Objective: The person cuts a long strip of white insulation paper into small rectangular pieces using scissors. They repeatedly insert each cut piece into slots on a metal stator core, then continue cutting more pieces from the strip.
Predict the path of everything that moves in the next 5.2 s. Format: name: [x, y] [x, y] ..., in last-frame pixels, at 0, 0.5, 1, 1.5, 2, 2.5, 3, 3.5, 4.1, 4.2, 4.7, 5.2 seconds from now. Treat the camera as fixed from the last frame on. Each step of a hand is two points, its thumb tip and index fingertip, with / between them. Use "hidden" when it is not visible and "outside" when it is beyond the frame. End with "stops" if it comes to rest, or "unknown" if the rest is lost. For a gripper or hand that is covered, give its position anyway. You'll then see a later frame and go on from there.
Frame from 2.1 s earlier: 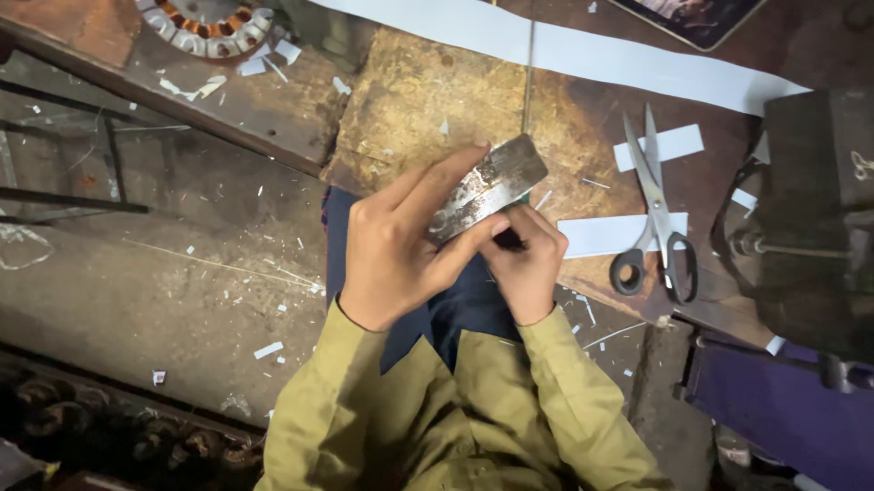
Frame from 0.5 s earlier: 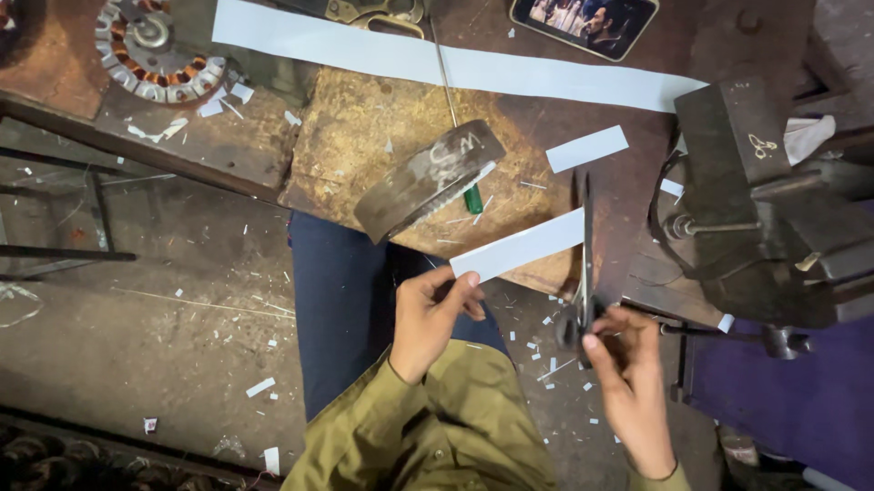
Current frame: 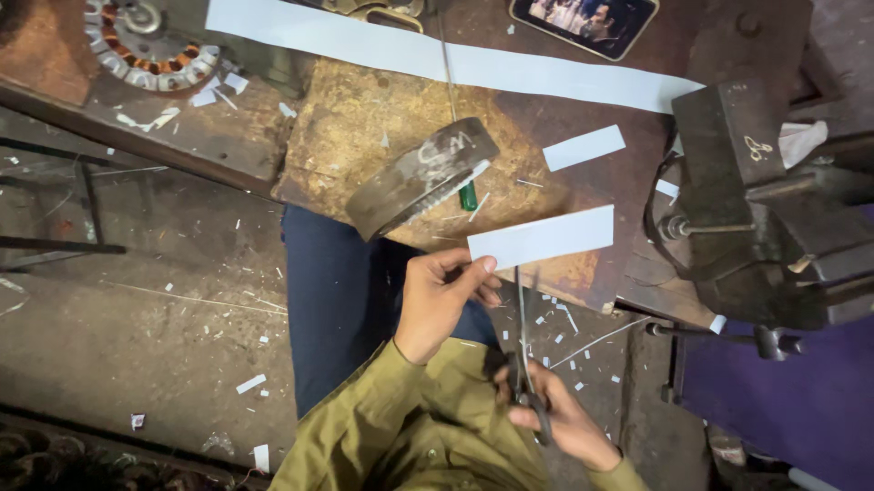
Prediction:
black-handled scissors: [523, 357] [509, 329] [512, 327] [585, 269] [555, 257] [554, 259] [486, 359] [488, 362] [493, 360] [493, 359] [492, 361] [578, 213]
small white paper piece: hidden hidden [490, 256] [488, 308] [488, 322] [483, 324] [452, 308] [445, 310] [446, 315] [446, 316] [443, 322] [444, 311]
left hand: [489, 264]/[496, 267] [494, 266]/[495, 275] [494, 270]/[498, 276] [487, 326]/[472, 308] [478, 327]/[475, 308] [487, 329]/[490, 309] [460, 309]/[460, 300] [454, 313]/[455, 303] [453, 316]/[455, 310] [453, 317]/[456, 310] [451, 320]/[453, 317] [442, 307]/[439, 307]
right hand: [508, 412]/[500, 382] [490, 380]/[498, 372] [491, 376]/[502, 372] [522, 323]/[534, 295] [504, 329]/[514, 307] [500, 332]/[513, 313] [536, 441]/[492, 420] [513, 445]/[489, 381] [514, 437]/[504, 395] [514, 435]/[508, 406] [510, 433]/[510, 414] [574, 290]/[623, 246]

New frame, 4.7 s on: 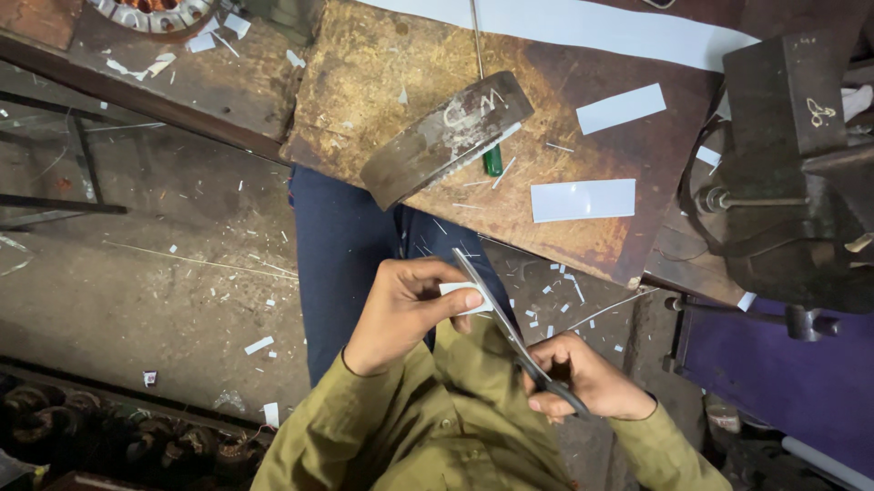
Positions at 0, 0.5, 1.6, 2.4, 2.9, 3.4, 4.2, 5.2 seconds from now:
metal stator core ring: [447, 139] [447, 139] [447, 139] [398, 137] [406, 155] [407, 156] [406, 166] [440, 150]
black-handled scissors: [513, 338] [616, 184] [602, 206] [602, 206] [602, 206] [602, 206] [602, 206] [591, 186]
small white paper piece: [467, 297] [466, 286] [479, 292] [448, 206] [439, 207] [448, 209] [427, 203] hidden
left hand: [476, 296]/[478, 293] [464, 281]/[460, 281] [463, 276]/[463, 277] [391, 143]/[352, 100] [414, 184]/[354, 134] [412, 190]/[351, 140] [415, 205]/[354, 148] [369, 162]/[377, 150]
right hand: [528, 410]/[528, 390] [603, 268]/[659, 222] [485, 303]/[487, 274] [433, 203]/[441, 194] [434, 206]/[448, 199] [436, 208]/[446, 201] [438, 209]/[447, 199] [568, 219]/[589, 194]

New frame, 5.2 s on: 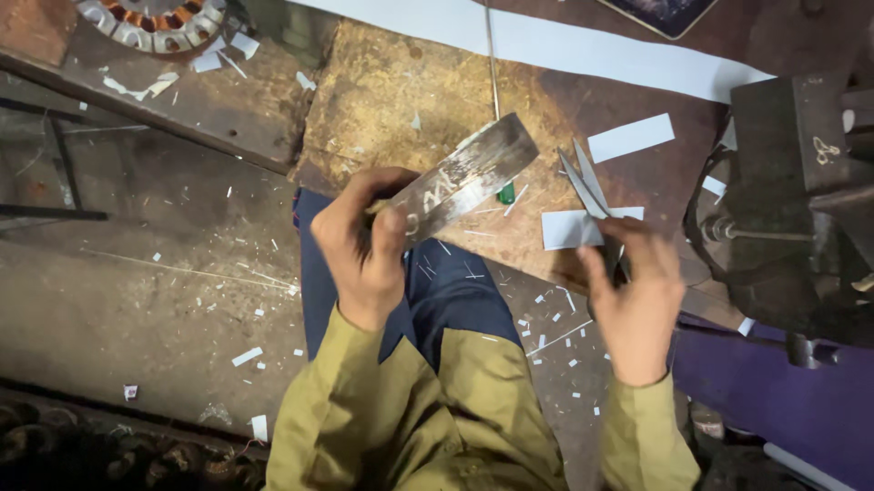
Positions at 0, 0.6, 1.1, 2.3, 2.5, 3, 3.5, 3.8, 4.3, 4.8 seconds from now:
black-handled scissors: [601, 218] [615, 234] [596, 295] [531, 330] [529, 331] [536, 326] [619, 275] [599, 258] [603, 273] [521, 343]
short white paper strip: [587, 228] [542, 242] [559, 237] [579, 253] [576, 254] [593, 220] stops
small white paper piece: hidden hidden hidden hidden hidden [529, 262] [517, 311] [519, 319] [520, 319] [484, 311]
left hand: [390, 201]/[393, 182] [503, 273]/[504, 275] [508, 260]/[516, 264] [527, 268]/[533, 279] [527, 268]/[532, 280] [525, 274]/[528, 288] [520, 327]/[506, 308] [508, 326]/[505, 309] [506, 329]/[498, 315] [488, 316]/[485, 300]
right hand: [576, 250]/[599, 226] [606, 285]/[638, 257] [586, 356]/[616, 325] [510, 380]/[517, 365] [513, 380]/[521, 370] [511, 372]/[520, 366] [552, 326]/[570, 299] [532, 321]/[547, 297] [532, 326]/[551, 304] [545, 417]/[503, 387]

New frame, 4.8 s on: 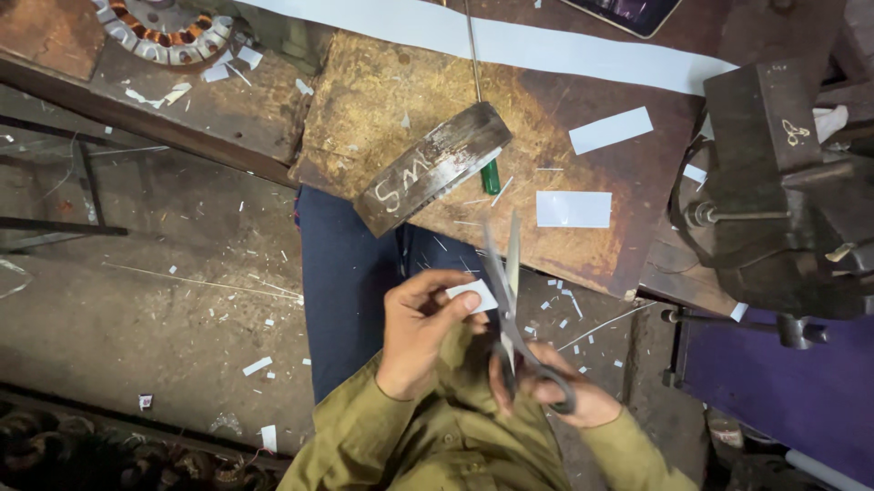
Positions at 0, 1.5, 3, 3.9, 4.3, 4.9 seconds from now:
metal stator core ring: [433, 168] [433, 168] [433, 168] [432, 138] [431, 150] [428, 154]
black-handled scissors: [509, 327] [508, 356] [590, 210] stops
small white paper piece: [472, 296] [459, 311] [472, 301] [454, 203] hidden hidden
left hand: [477, 300]/[474, 286] [467, 307]/[469, 303] [456, 297]/[457, 290] [443, 146]/[403, 84] [437, 168]/[391, 113] [437, 167]/[388, 121]
right hand: [533, 394]/[495, 372] [523, 424]/[522, 406] [492, 301]/[489, 294] [456, 208]/[463, 200] stops

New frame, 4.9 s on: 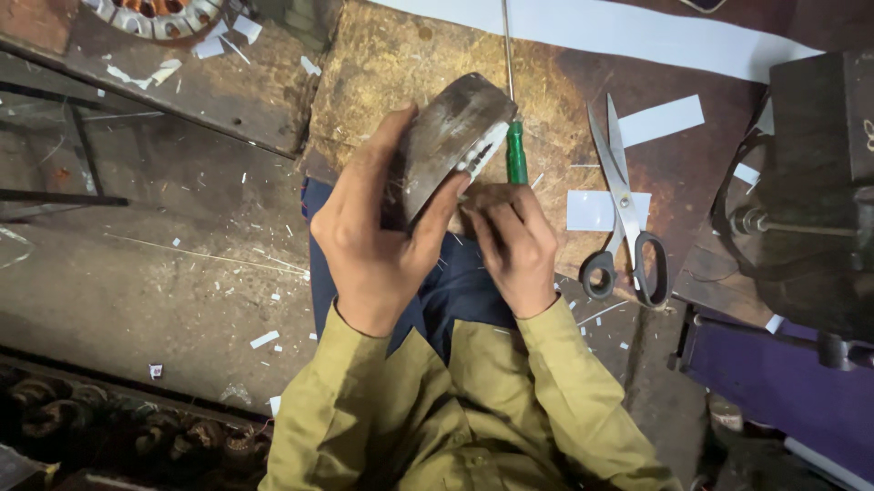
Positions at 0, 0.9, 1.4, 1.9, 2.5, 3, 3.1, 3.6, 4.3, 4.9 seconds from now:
metal stator core ring: [448, 150] [443, 145] [443, 143] [439, 149] [457, 182] [472, 178] [472, 179] [452, 178] [450, 181] [457, 183]
left hand: [460, 171]/[402, 117] [450, 169]/[386, 123] [451, 169]/[384, 119] [451, 177]/[385, 125] [457, 225]/[425, 136] [477, 218]/[444, 138] [482, 221]/[448, 142] [410, 167]/[433, 146] [434, 155]/[442, 140] [434, 153]/[435, 141]
right hand: [475, 207]/[482, 200] [466, 205]/[480, 185] [467, 209]/[484, 188] [472, 209]/[478, 198] [464, 211]/[526, 142] [471, 206]/[520, 147] [475, 204]/[517, 142] [484, 188]/[521, 140] [481, 201]/[515, 147] [483, 196]/[516, 151]

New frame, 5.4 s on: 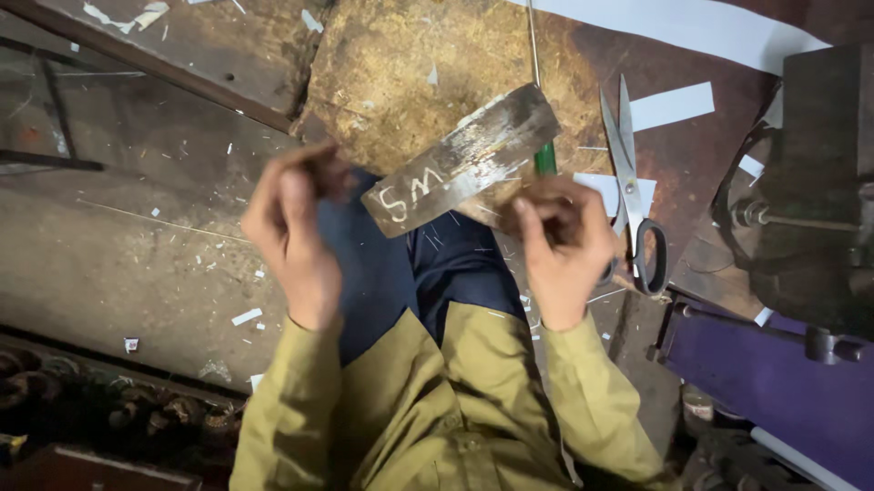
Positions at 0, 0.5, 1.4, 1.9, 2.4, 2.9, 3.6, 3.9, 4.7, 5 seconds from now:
black-handled scissors: [631, 194] [631, 194] [626, 225] [567, 343] [548, 309] [548, 307] [558, 303] [544, 302] [539, 306] [539, 307]
short white paper strip: [613, 195] [559, 217] [555, 232] [585, 232] [602, 240] [620, 180] stops
left hand: [297, 178]/[329, 161] [522, 252]/[525, 256] [529, 251]/[533, 258] [554, 251]/[552, 262] [567, 251]/[560, 266] [565, 249]/[561, 262] [557, 252]/[561, 252] [555, 252]/[554, 259] stops
right hand: [522, 204]/[553, 181] [561, 268]/[560, 244] [604, 312]/[638, 286] [567, 406]/[533, 372] [525, 361]/[534, 355] [522, 354]/[538, 361] [537, 370]/[526, 340] [519, 371]/[522, 349] [518, 372]/[517, 353] [516, 364]/[520, 352]

